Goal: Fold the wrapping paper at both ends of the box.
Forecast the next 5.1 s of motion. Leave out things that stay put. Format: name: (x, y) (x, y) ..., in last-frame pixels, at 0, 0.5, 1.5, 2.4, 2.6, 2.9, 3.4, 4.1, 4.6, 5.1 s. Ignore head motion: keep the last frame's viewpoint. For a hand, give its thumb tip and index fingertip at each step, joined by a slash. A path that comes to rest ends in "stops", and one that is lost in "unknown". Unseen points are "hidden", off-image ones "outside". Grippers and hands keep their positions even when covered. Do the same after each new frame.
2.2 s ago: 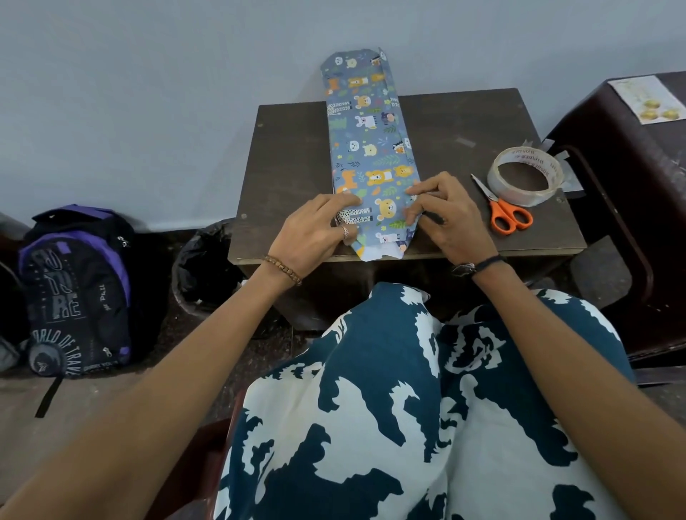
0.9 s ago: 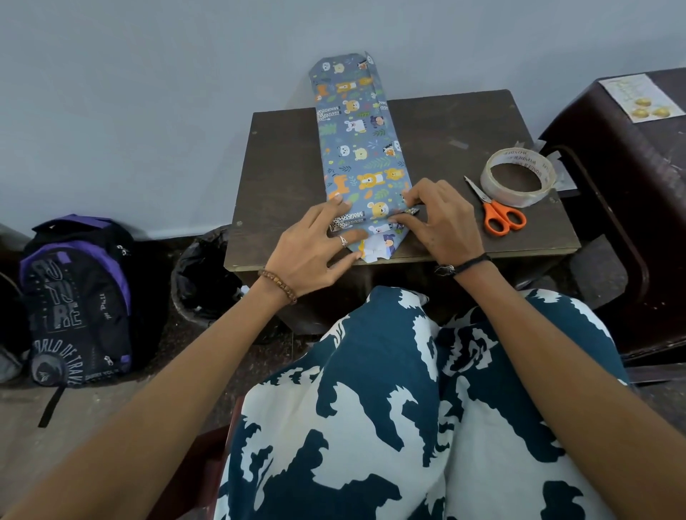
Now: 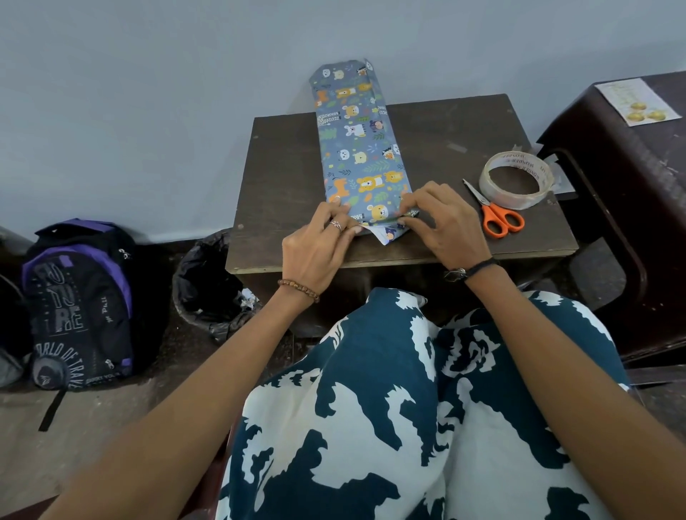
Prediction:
left hand: (355, 223)/(350, 215) (354, 221)/(345, 208) (356, 223)/(344, 216) (375, 211)/(360, 213) (379, 211)/(363, 209) (382, 209)/(380, 191) (363, 236)/(354, 225) (354, 223)/(351, 231) (357, 227)/(361, 227) (375, 231)/(363, 198)
right hand: (403, 214)/(404, 212) (395, 222)/(403, 218) (400, 222)/(407, 195) (402, 213)/(403, 193) (403, 213)/(403, 193) (401, 213)/(402, 193) (403, 218)/(399, 211) (391, 220)/(405, 232) (391, 224)/(390, 223) (392, 227)/(398, 209)

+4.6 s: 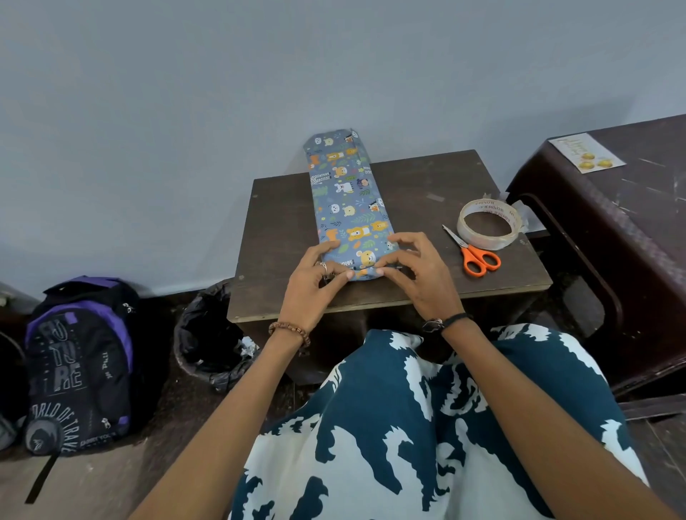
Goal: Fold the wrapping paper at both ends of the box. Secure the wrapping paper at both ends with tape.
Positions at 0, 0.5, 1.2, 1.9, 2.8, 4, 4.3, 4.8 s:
small piece of clear tape: hidden hidden hidden hidden (498, 195) (498, 174) (420, 220) (385, 248)
left hand: (349, 272)/(352, 273) (365, 276)/(352, 247) (383, 261)/(390, 217) stops
right hand: (380, 269)/(379, 268) (380, 271)/(384, 254) (388, 259)/(393, 243) (509, 253)/(505, 229) (499, 190)/(497, 200) (499, 171)/(497, 174) (423, 212)/(426, 215) (390, 246)/(385, 248)

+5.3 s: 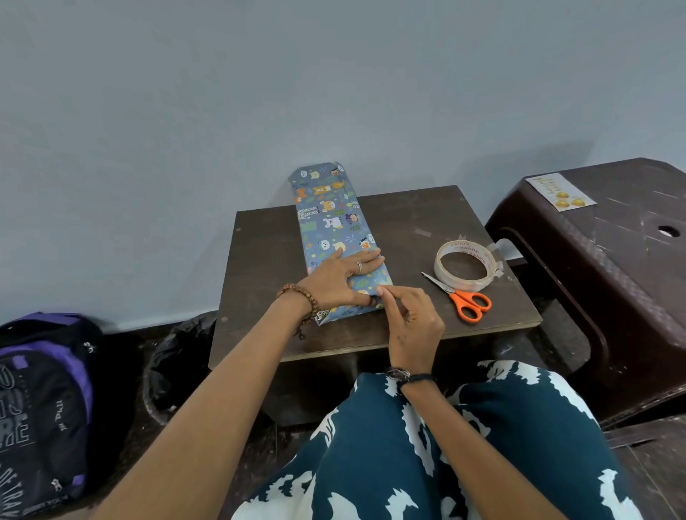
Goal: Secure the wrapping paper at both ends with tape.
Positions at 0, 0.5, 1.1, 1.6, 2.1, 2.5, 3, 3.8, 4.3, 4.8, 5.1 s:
left hand: (376, 295)/(384, 253) (377, 293)/(384, 253) (376, 298)/(383, 255) (371, 300)/(382, 254) (369, 303)/(383, 254) (368, 303)/(382, 254) (361, 336)/(354, 265) (338, 307)/(338, 269) (334, 304)/(337, 270) (329, 307)/(331, 283) (332, 306)/(333, 291)
right hand: (380, 289)/(379, 287) (377, 293)/(379, 289) (385, 291)/(380, 310) (375, 301)/(378, 292) (374, 303)/(376, 288) (379, 302)/(383, 277) (373, 300)/(377, 284) (365, 298)/(376, 274) (345, 302)/(339, 299) (349, 298)/(340, 297) (348, 300)/(348, 294)

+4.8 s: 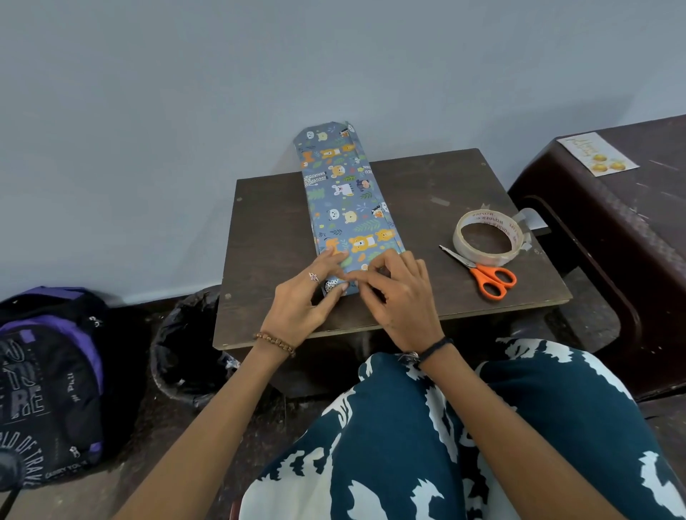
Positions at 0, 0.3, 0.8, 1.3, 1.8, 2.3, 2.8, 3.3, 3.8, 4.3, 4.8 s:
small piece of clear tape: (396, 273) (396, 273) (396, 273) (390, 270) (383, 266) (393, 272) (387, 293) (399, 307) (426, 289) hidden hidden
left hand: (340, 284)/(342, 258) (343, 283)/(343, 267) (345, 283)/(343, 273) (343, 283)/(343, 255) (344, 284)/(344, 255) (345, 286)/(346, 254) (345, 285)/(346, 257) (344, 284)/(346, 257) (344, 285)/(345, 257) (344, 283)/(342, 253) (349, 305)/(345, 300)
right hand: (361, 275)/(351, 273) (361, 276)/(360, 270) (442, 241)/(431, 233) (388, 280)/(389, 264) (380, 265)/(388, 261) (391, 263)/(394, 257) (399, 297)/(408, 303) (406, 309)/(414, 315) (422, 283)/(434, 291) (420, 278)/(415, 264) (386, 296)/(385, 292)

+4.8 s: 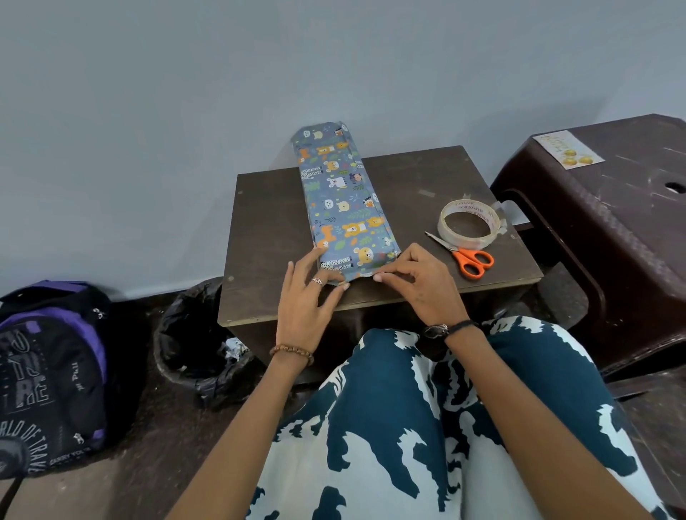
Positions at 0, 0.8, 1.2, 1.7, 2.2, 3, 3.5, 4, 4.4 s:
box wrapped in blue cartoon paper: (342, 198) (343, 201) (341, 201) (343, 201) (343, 199) (347, 186) (350, 180) (348, 188) (346, 193)
left hand: (342, 284)/(339, 280) (350, 285)/(347, 290) (350, 284)/(349, 288) (350, 276)/(349, 280) (354, 282)/(348, 269) (344, 253)/(344, 245) (351, 236)/(352, 229) (361, 252)/(357, 221) (365, 255)/(370, 225)
right hand: (375, 274)/(375, 272) (378, 278)/(384, 282) (381, 270)/(384, 275) (378, 283)/(376, 274) (376, 266)/(378, 268) (377, 239)/(391, 212) (380, 229)/(384, 212) (378, 243)/(380, 228) (406, 245)/(396, 221)

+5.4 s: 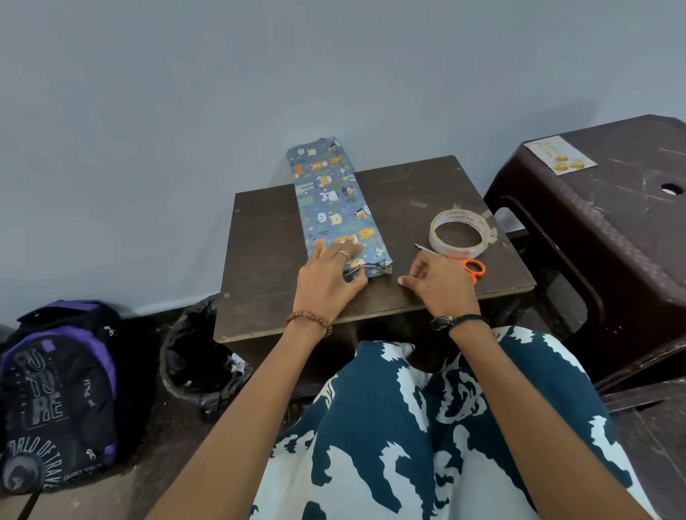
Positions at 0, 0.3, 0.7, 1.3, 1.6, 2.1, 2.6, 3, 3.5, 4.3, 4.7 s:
small piece of clear tape: (400, 281) (400, 278) (376, 275) (374, 267) (375, 266) (379, 263) (384, 258) (385, 265) stops
small piece of clear tape: hidden hidden hidden hidden hidden (492, 236) (492, 236) (492, 236) (498, 236) (497, 242) (439, 242)
left hand: (362, 267)/(358, 244) (362, 267)/(357, 246) (363, 267)/(357, 247) (364, 267)/(356, 247) (364, 267)/(357, 248) (365, 270)/(356, 252) (365, 270)/(355, 252) (373, 266)/(356, 244) (466, 242)/(467, 222) (466, 250)/(461, 243) (368, 260)/(365, 228)
right hand: (399, 276)/(413, 276) (401, 276)/(407, 263) (376, 269)/(392, 244) (378, 265)/(386, 248) (375, 261)/(394, 234) (375, 261)/(390, 224) (389, 252)/(388, 235) (409, 255)/(390, 248) (499, 235)/(496, 231) (503, 241)/(510, 232) (440, 239)/(457, 233)

